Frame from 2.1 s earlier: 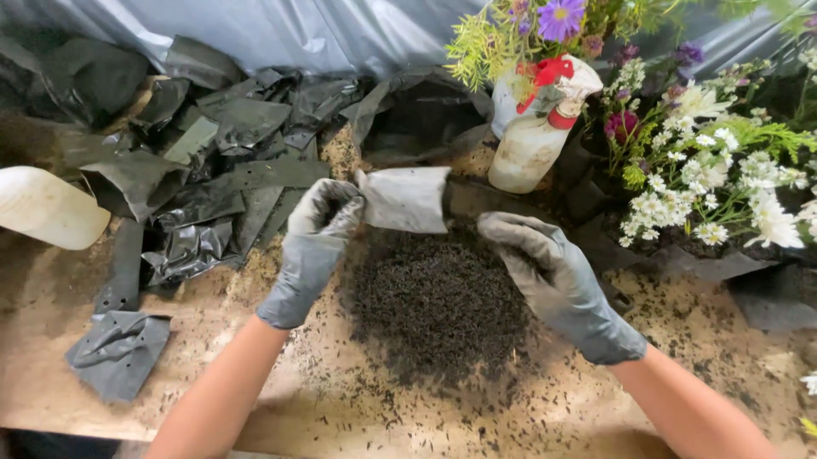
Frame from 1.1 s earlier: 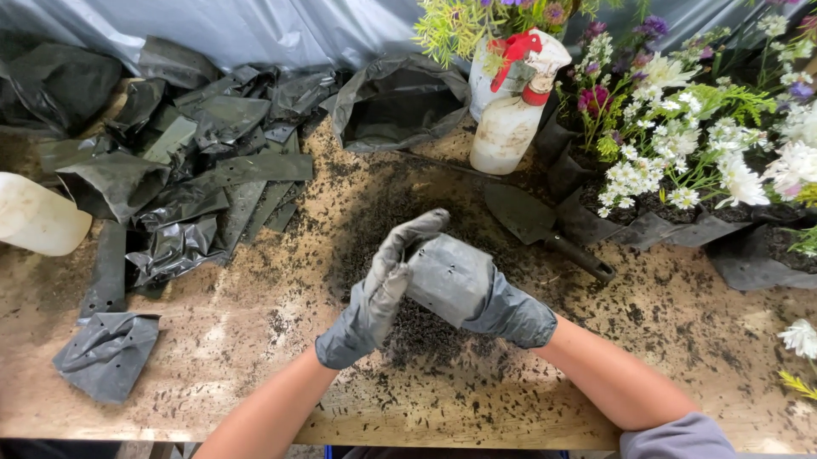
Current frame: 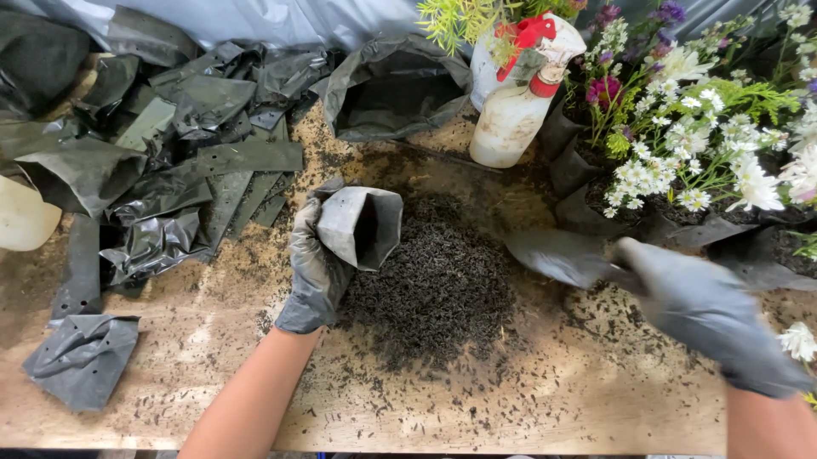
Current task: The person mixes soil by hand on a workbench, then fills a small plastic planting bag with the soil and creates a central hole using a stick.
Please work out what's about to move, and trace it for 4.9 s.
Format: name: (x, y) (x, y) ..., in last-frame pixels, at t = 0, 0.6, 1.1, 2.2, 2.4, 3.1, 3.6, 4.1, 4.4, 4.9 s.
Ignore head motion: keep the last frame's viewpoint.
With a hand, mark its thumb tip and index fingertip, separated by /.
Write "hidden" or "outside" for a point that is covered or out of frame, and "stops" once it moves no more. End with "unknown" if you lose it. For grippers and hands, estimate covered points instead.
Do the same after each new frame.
small gray plastic planting bag: (361, 227) (369, 234) (367, 229) (304, 212) (309, 210) (317, 219) (412, 243) (420, 244) (437, 263) (446, 269)
dark garden trowel: (581, 261) (502, 258) (428, 230) (475, 273) (518, 267) (503, 233) (556, 234) stops
left hand: (316, 204)/(334, 186) (323, 212)/(340, 193) (323, 209)/(340, 189) (253, 216)/(286, 190) (257, 216)/(291, 188) (284, 203)/(302, 197) (391, 223)/(408, 223) (431, 296)/(438, 257) (427, 289)/(423, 274) (421, 270)/(422, 248)
right hand: (643, 282)/(617, 271) (559, 272)/(538, 262) (503, 216)/(470, 232) (504, 321)/(505, 293) (541, 328)/(544, 281) (516, 291)/(521, 259) (463, 265)/(428, 256) (463, 277)/(446, 264) (480, 283)/(456, 273) (601, 280)/(592, 247)

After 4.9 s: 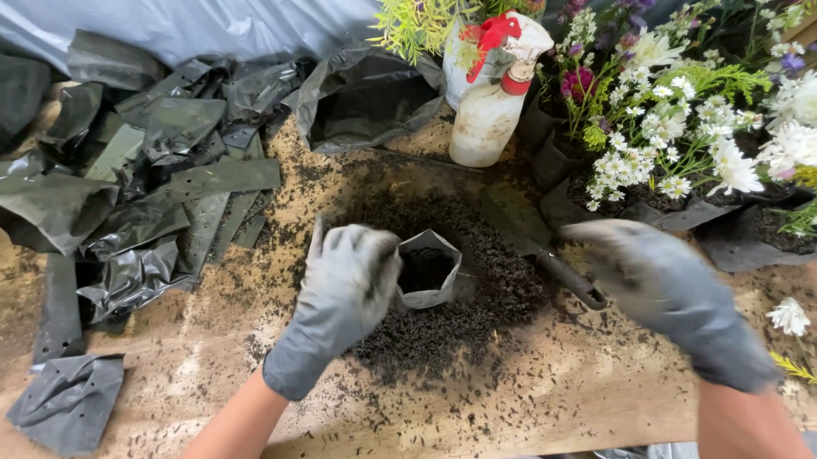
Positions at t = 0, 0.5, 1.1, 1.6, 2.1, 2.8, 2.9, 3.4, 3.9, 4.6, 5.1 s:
small gray plastic planting bag: (426, 269) (423, 268) (410, 255) (413, 258) (413, 263) (412, 261) (405, 262) (414, 261) stops
thin dark stick: (428, 161) (428, 161) (438, 155) (419, 235) (416, 236) (431, 232) (424, 241) (437, 232) (425, 223) (428, 244) (416, 226)
left hand: (401, 273)/(402, 250) (396, 251)/(396, 215) (384, 244)/(375, 256) (395, 270)/(386, 268) (397, 280)/(390, 266) (397, 279)/(388, 262) (398, 278)/(388, 261) (399, 280)/(388, 262) (400, 279)/(388, 261) (394, 289)/(386, 267) (390, 272)/(379, 260)
right hand: (581, 267)/(571, 234) (561, 280)/(551, 263) (442, 176)/(453, 172) (425, 219)/(426, 217) (421, 218)/(418, 222) (439, 235)/(424, 232) (426, 233)/(427, 228) (440, 225)/(435, 226) (425, 207)/(425, 211) (418, 241)/(418, 236) (415, 216)/(416, 217)

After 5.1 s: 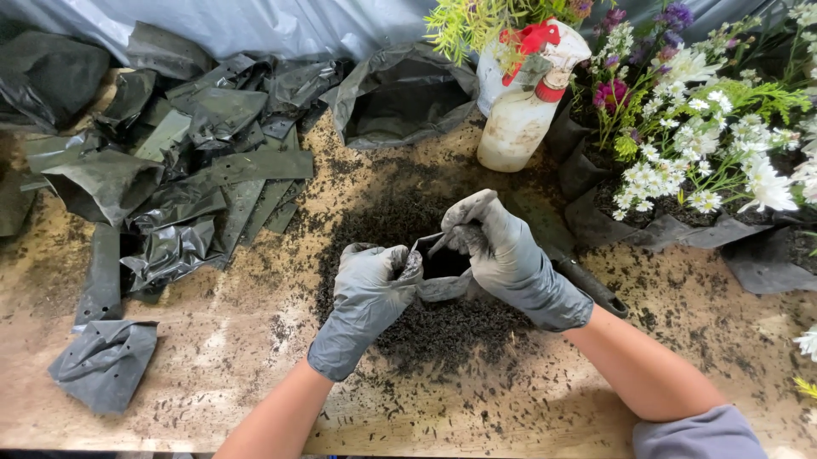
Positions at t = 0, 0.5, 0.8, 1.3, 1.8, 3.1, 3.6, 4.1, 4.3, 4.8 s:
thin dark stick: (451, 233) (469, 246) (463, 239) (446, 238) (477, 238) (451, 246) (472, 245) (469, 246) (471, 236) (472, 260)
left hand: (418, 276)/(408, 263) (411, 254)/(406, 257) (394, 230)/(396, 214) (406, 239)/(414, 221) (414, 237)/(422, 223) (426, 237)/(435, 231) (447, 292)/(442, 261) (462, 300)/(452, 252) (465, 309)/(465, 291) (461, 314)/(461, 298)
right hand: (449, 224)/(450, 225) (468, 235)/(475, 235) (470, 222)/(470, 223) (443, 234)/(446, 237) (470, 236)/(471, 239) (449, 237)/(452, 237) (471, 231)/(480, 232) (462, 238)/(461, 238) (459, 233)/(461, 236) (462, 249)/(469, 252)

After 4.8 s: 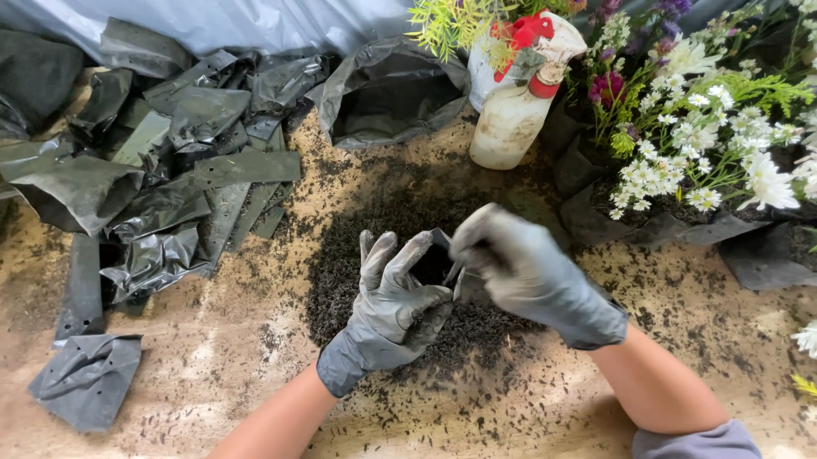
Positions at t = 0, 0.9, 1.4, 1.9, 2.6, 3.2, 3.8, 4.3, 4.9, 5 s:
small gray plastic planting bag: (437, 265) (442, 267) (442, 263) (444, 260) (448, 261) (448, 261) (453, 240) (450, 246) (439, 260) (440, 260)
dark garden trowel: (541, 219) (556, 245) (588, 295) (555, 246) (557, 263) (571, 217) (579, 222) (595, 231) stops
thin dark stick: (461, 260) (472, 180) (472, 180) (472, 180) (472, 180) (472, 180) (474, 144) (509, 130) (469, 204) (485, 208)
left hand: (454, 310)/(454, 294) (416, 267)/(416, 234) (418, 265)/(417, 225) (409, 258)/(410, 217) (376, 252)/(378, 228) (378, 252)/(380, 230) (359, 250)/(364, 226) (368, 261)/(371, 240) stops
right hand: (454, 245)/(461, 249) (605, 286)/(595, 258) (643, 320)/(632, 316) (632, 283)/(611, 255) (610, 301)/(593, 282) (611, 263)/(623, 253) (479, 163)/(495, 172) (511, 126)/(523, 137) (445, 237)/(450, 231) (438, 241)/(447, 237)

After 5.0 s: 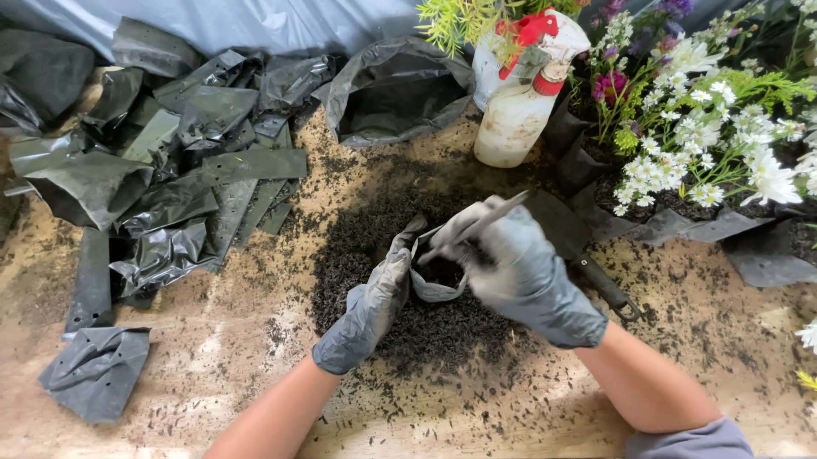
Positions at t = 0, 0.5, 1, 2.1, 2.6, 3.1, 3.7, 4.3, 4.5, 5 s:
thin dark stick: (472, 228) (509, 188) (537, 199) (439, 248) (455, 229) (426, 237) (454, 265) (446, 259) (456, 266) (438, 272)
left hand: (372, 269)/(374, 250) (374, 268)/(376, 251) (406, 258)/(406, 237) (440, 304)/(441, 292) (439, 298)/(440, 289) (417, 278)/(410, 230) (422, 278)/(415, 239) (418, 278)/(411, 249) (419, 281)/(412, 253) (421, 282)/(416, 263)
right hand: (434, 251)/(442, 248) (469, 219)/(472, 211) (490, 226)/(500, 214) (445, 242)/(444, 237) (474, 210)/(468, 207) (466, 223)/(463, 220) (486, 240)/(472, 234) (482, 219)/(471, 224) (483, 220)/(481, 225) (462, 246)/(458, 245)

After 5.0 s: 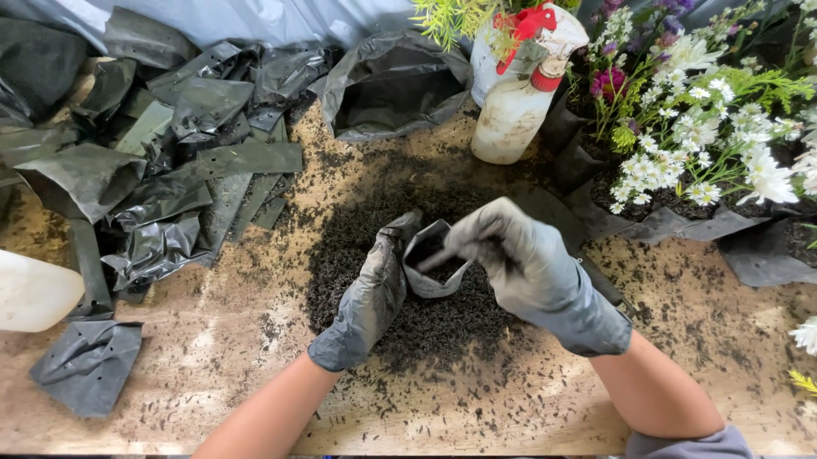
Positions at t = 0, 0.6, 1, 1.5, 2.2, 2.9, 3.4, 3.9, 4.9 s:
thin dark stick: (453, 249) (475, 239) (461, 251) (464, 255) (469, 252) (471, 255) (485, 256) (463, 248) (468, 225)
left hand: (424, 272)/(420, 253) (422, 282)/(421, 269) (424, 277)/(424, 269) (421, 276)/(421, 273) (417, 275)/(426, 266) (454, 294)/(454, 283) (454, 301)/(459, 284) (416, 278)/(412, 222) (362, 256)/(364, 226)
right hand: (467, 235)/(463, 234) (497, 218)/(489, 221) (469, 236)/(467, 240) (481, 237)/(474, 245) (473, 232)/(470, 233) (482, 219)/(475, 224) (494, 220)/(488, 223) (471, 226)/(465, 229) (481, 206)/(473, 215)

